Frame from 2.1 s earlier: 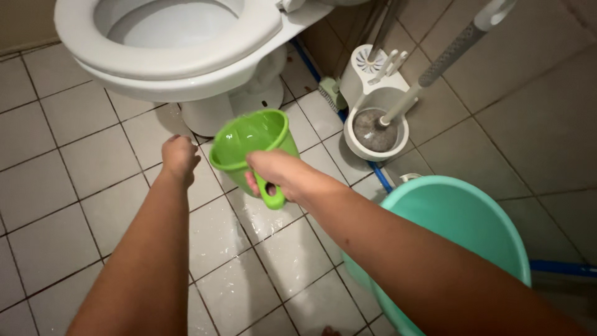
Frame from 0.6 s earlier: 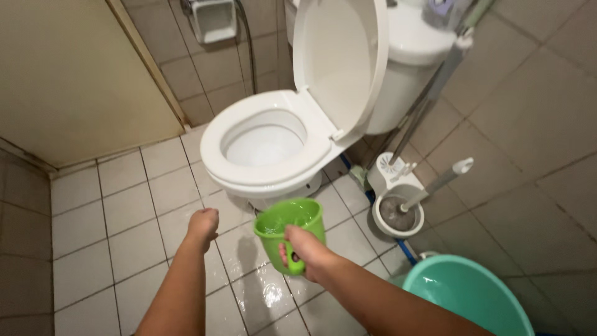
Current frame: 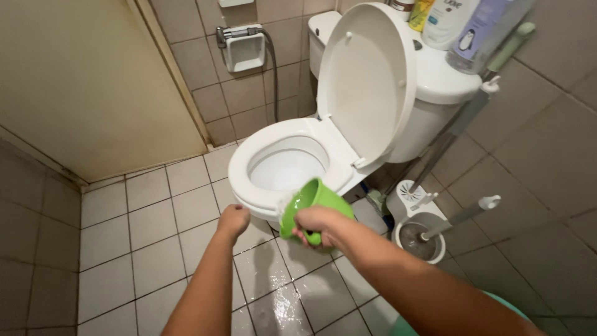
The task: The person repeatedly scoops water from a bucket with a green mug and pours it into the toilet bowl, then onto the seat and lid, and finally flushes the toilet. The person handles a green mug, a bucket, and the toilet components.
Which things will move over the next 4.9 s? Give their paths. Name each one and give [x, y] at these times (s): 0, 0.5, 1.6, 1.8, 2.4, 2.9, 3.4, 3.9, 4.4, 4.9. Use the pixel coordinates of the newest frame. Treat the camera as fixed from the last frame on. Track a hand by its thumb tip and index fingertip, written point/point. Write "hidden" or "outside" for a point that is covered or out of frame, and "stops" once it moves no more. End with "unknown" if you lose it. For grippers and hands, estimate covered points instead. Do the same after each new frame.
green plastic mug: [315, 210] [310, 161] [310, 115] [282, 106] [283, 45] [318, 66] [461, 270] outside outside outside
left hand: [246, 212]/[242, 210] [261, 189]/[257, 184] [290, 171]/[292, 173] [261, 171]/[265, 173] [287, 119]/[290, 116] [294, 130]/[294, 134] [376, 227]/[373, 230] [477, 298]/[478, 294] [472, 305]/[475, 302] [429, 271]/[429, 266]
right hand: [299, 224]/[296, 228] [322, 169]/[327, 176] [324, 139]/[329, 133] [297, 132]/[300, 132] [304, 94]/[300, 86] [325, 123]/[331, 107] [481, 282]/[492, 299] outside outside outside

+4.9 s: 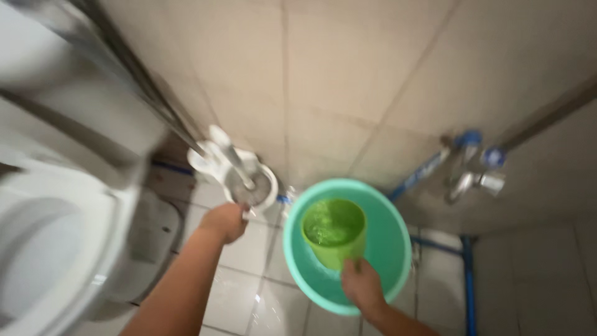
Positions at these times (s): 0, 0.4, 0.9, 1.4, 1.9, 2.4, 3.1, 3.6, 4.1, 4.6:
green plastic mug: [333, 231] [255, 205] outside outside outside outside outside outside outside outside
white toilet lid: [61, 135] [61, 135] [61, 135] [61, 135] [61, 135] [61, 135] [61, 135] [13, 122] outside outside
left hand: [244, 220]/[245, 213] [93, 199]/[98, 191] outside outside outside outside outside outside outside outside
right hand: [350, 263]/[350, 272] [290, 243]/[287, 252] outside outside outside outside outside outside outside outside

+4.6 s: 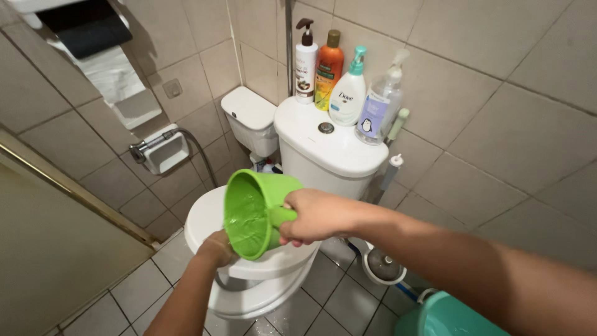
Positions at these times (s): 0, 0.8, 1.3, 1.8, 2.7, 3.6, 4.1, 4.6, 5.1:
green plastic mug: [261, 213] [256, 159] [245, 134] [350, 74] [340, 36] [334, 161] [428, 277] outside outside
white toilet lid: [250, 238] [275, 243] stops
left hand: [240, 248]/[237, 241] [264, 199]/[263, 192] [236, 186]/[235, 184] [327, 144]/[328, 145] [322, 115]/[320, 114] [298, 195]/[298, 197] [347, 272]/[345, 278] [420, 313]/[415, 313] [436, 304]/[433, 302]
right hand: [282, 231]/[286, 230] [278, 183]/[284, 175] [277, 152]/[281, 146] [374, 91]/[387, 76] [380, 90]/[370, 79] [362, 188]/[369, 183] [468, 276]/[475, 285] outside outside

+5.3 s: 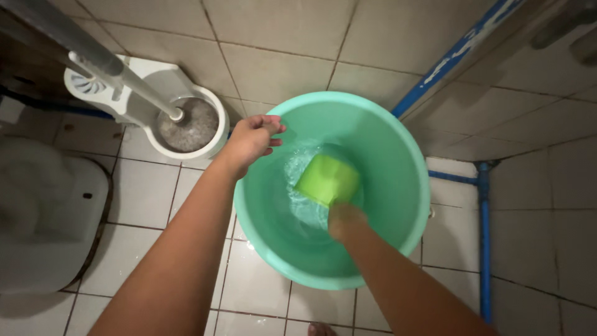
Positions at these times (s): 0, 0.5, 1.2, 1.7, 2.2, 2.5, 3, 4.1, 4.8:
left hand: [277, 123]/[280, 122] [261, 121]/[266, 121] outside unknown
right hand: [337, 218]/[337, 218] [325, 196]/[316, 212] unknown

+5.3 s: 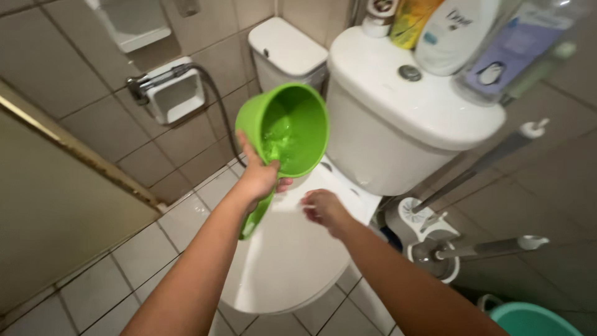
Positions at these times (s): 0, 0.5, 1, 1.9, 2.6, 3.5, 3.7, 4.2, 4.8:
green plastic mug: [283, 131] [290, 125] [282, 162] [504, 327] outside outside outside [400, 247] [227, 204]
left hand: [276, 163]/[236, 137] [266, 179]/[243, 121] [282, 187]/[260, 194] [468, 314]/[445, 316] [490, 316]/[479, 305] [459, 315]/[460, 293] [442, 300]/[441, 277] [340, 254]/[326, 239] [227, 224]/[255, 244]
right hand: [306, 200]/[307, 198] [305, 180]/[304, 176] [313, 192]/[303, 205] outside outside outside outside [432, 309]/[420, 319] [244, 253]/[233, 270]

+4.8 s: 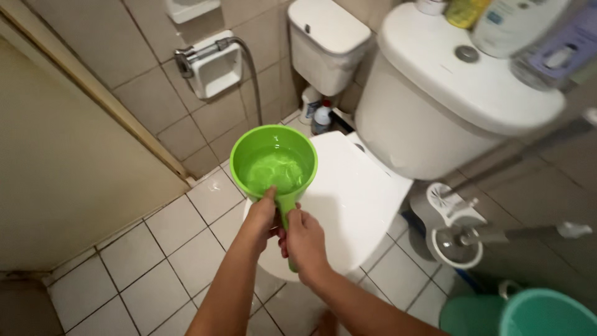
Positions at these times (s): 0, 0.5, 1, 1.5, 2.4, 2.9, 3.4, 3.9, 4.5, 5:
green plastic mug: [273, 165] [244, 141] [225, 148] [221, 148] [252, 161] [214, 173] [220, 179] [196, 187] [217, 186] [274, 146]
left hand: [271, 185]/[295, 205] [229, 157]/[237, 167] [210, 159]/[202, 162] [208, 152]/[192, 150] [239, 166]/[236, 161] [209, 189]/[193, 172] [208, 181]/[208, 178] [196, 191]/[187, 186] [203, 194]/[203, 196] [260, 166]/[275, 179]
right hand: [293, 210]/[282, 226] [248, 172]/[248, 193] [265, 140]/[265, 143] [257, 140]/[261, 145] [272, 128]/[271, 128] [249, 162]/[252, 165] [248, 164]/[250, 164] [232, 200]/[238, 200] [223, 208]/[216, 220] [257, 178]/[257, 183]

